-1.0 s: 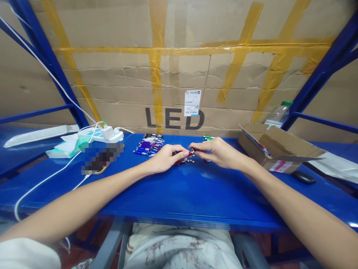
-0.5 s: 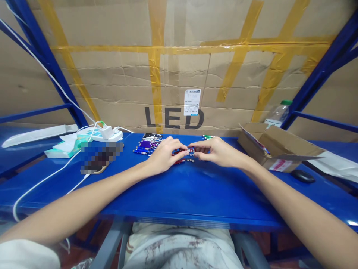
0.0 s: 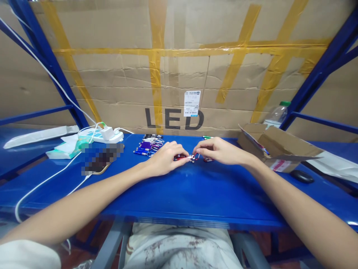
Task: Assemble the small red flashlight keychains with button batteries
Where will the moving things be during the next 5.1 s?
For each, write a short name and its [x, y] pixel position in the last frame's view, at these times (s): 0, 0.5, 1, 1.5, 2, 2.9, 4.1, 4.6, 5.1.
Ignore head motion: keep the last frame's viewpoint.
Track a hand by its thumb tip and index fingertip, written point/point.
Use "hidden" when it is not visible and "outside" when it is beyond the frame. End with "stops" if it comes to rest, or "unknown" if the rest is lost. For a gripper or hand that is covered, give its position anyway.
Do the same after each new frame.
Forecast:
red flashlight keychain: [183, 157] [189, 177] stops
red flashlight body: hidden hidden [181, 160] [183, 153] [183, 155] stops
left hand: [191, 159]/[189, 160] [193, 177]/[189, 175] [181, 163]/[180, 161] [185, 156]/[185, 153] [187, 161]/[187, 158] [189, 163]/[188, 161] [185, 157]/[185, 156] [186, 159]/[185, 157] [188, 161]/[186, 159]
right hand: [196, 152]/[196, 158] [195, 157]/[195, 159] [192, 162]/[186, 163] [193, 164]/[192, 166] [193, 153]/[195, 154] [189, 158]/[190, 158] [194, 163]/[193, 164] [193, 165]/[193, 167] [190, 153]/[191, 155]

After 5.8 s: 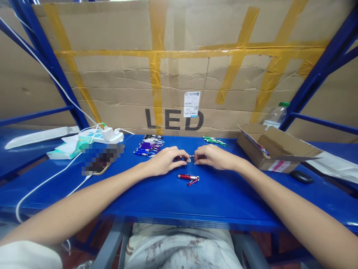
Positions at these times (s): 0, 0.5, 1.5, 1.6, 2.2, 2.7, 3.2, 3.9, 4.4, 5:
left hand: [186, 163]/[189, 161] [189, 163]/[189, 159] [190, 162]/[188, 158] [190, 161]/[188, 158] [187, 155]/[187, 153] [190, 157]/[188, 156] [190, 147]/[185, 159] [191, 149]/[186, 161] [190, 155]/[182, 164] [188, 154]/[187, 155]
right hand: [196, 163]/[197, 165] [194, 165]/[196, 165] [196, 148]/[193, 150] [200, 148]/[197, 148] [203, 157]/[204, 160] [193, 152]/[192, 153] [191, 150]/[186, 146] [191, 153]/[189, 151] [192, 156]/[186, 157] [190, 152]/[194, 153]

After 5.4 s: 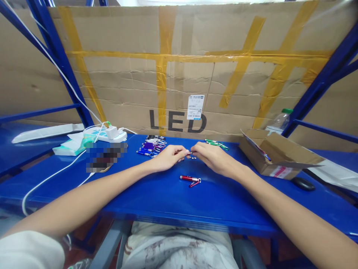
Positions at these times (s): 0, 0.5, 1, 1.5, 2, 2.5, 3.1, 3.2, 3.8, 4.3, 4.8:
red flashlight body: [186, 154] [184, 153] [188, 155] [186, 154] [187, 156] [188, 155] [184, 148] [183, 150] [189, 167] [189, 168] [187, 169]
end cap with red carabiner: hidden hidden hidden [202, 155] [196, 156] [195, 153] [192, 147] [194, 150] [199, 164] [202, 169] [199, 169]
left hand: [192, 151]/[188, 159] [191, 154]/[188, 157] [191, 157]/[191, 158] [192, 156]/[190, 157] [193, 160]/[192, 159] [193, 158]/[192, 158] [190, 149]/[188, 150] [189, 151]/[187, 151] [188, 169]/[187, 166] [195, 182]/[194, 169] [190, 171]/[188, 169]
right hand: [195, 154]/[192, 157] [191, 155]/[192, 158] [193, 157]/[195, 160] [209, 166]/[211, 166] [197, 154]/[200, 157] [195, 155]/[192, 157] [196, 152]/[189, 151] [197, 151]/[190, 148] [206, 164]/[199, 167] [201, 166]/[206, 170] [187, 176]/[197, 169]

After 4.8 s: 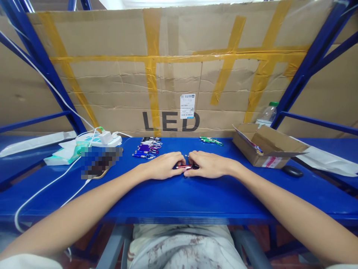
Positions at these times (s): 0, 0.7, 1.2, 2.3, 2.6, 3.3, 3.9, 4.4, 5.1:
end cap with red carabiner: [195, 167] [193, 166] hidden [202, 170] stops
left hand: [186, 170]/[184, 168] [185, 169]/[183, 166] [185, 170]/[184, 166] [175, 159]/[176, 156] [179, 158]/[180, 155] [183, 162]/[184, 160] stops
right hand: [184, 175]/[193, 167] [192, 170]/[191, 166] [191, 170]/[193, 166] [189, 158]/[185, 160] [190, 158]/[191, 160] [186, 155]/[187, 159] [193, 160]/[193, 163] [189, 150]/[190, 152] [194, 157]/[191, 160]

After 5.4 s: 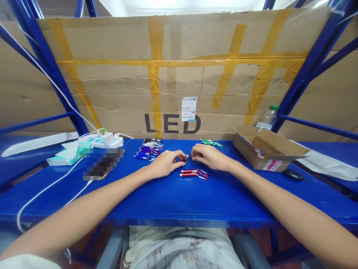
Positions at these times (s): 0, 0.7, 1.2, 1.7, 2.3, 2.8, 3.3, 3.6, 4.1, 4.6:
red flashlight body: [184, 158] [184, 158] [185, 158] [184, 156] [185, 156] [181, 154] [178, 154] stops
left hand: [185, 164]/[187, 160] [186, 164]/[187, 161] [185, 164]/[187, 160] [185, 162]/[187, 156] [186, 161]/[187, 155] [187, 154]/[188, 155] [189, 150]/[185, 158] stops
right hand: [193, 157]/[193, 158] [191, 153]/[190, 154] [198, 156]/[190, 154] [197, 158]/[198, 161] [194, 149]/[193, 149] [192, 149]/[190, 147] [191, 151]/[184, 148] [190, 155]/[183, 152] [191, 153]/[189, 153] [191, 153]/[187, 154]

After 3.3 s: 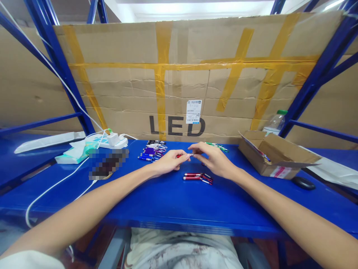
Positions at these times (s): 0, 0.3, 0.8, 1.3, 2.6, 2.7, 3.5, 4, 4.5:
end cap with red carabiner: hidden hidden hidden hidden hidden hidden [205, 162] [203, 158] [198, 155]
left hand: [193, 153]/[189, 161] [192, 155]/[189, 164] [192, 154]/[189, 161] [192, 154]/[190, 161] [191, 153]/[192, 161] [191, 154]/[192, 160] [188, 155]/[188, 157] [190, 159]/[190, 161] [190, 160]/[190, 159]
right hand: [195, 154]/[188, 151] [194, 158]/[188, 154] [195, 156]/[193, 156] [196, 156]/[192, 156] [193, 151]/[195, 156] [193, 150]/[196, 157] [205, 164]/[207, 162] [204, 160]/[207, 163] [198, 158]/[193, 156]

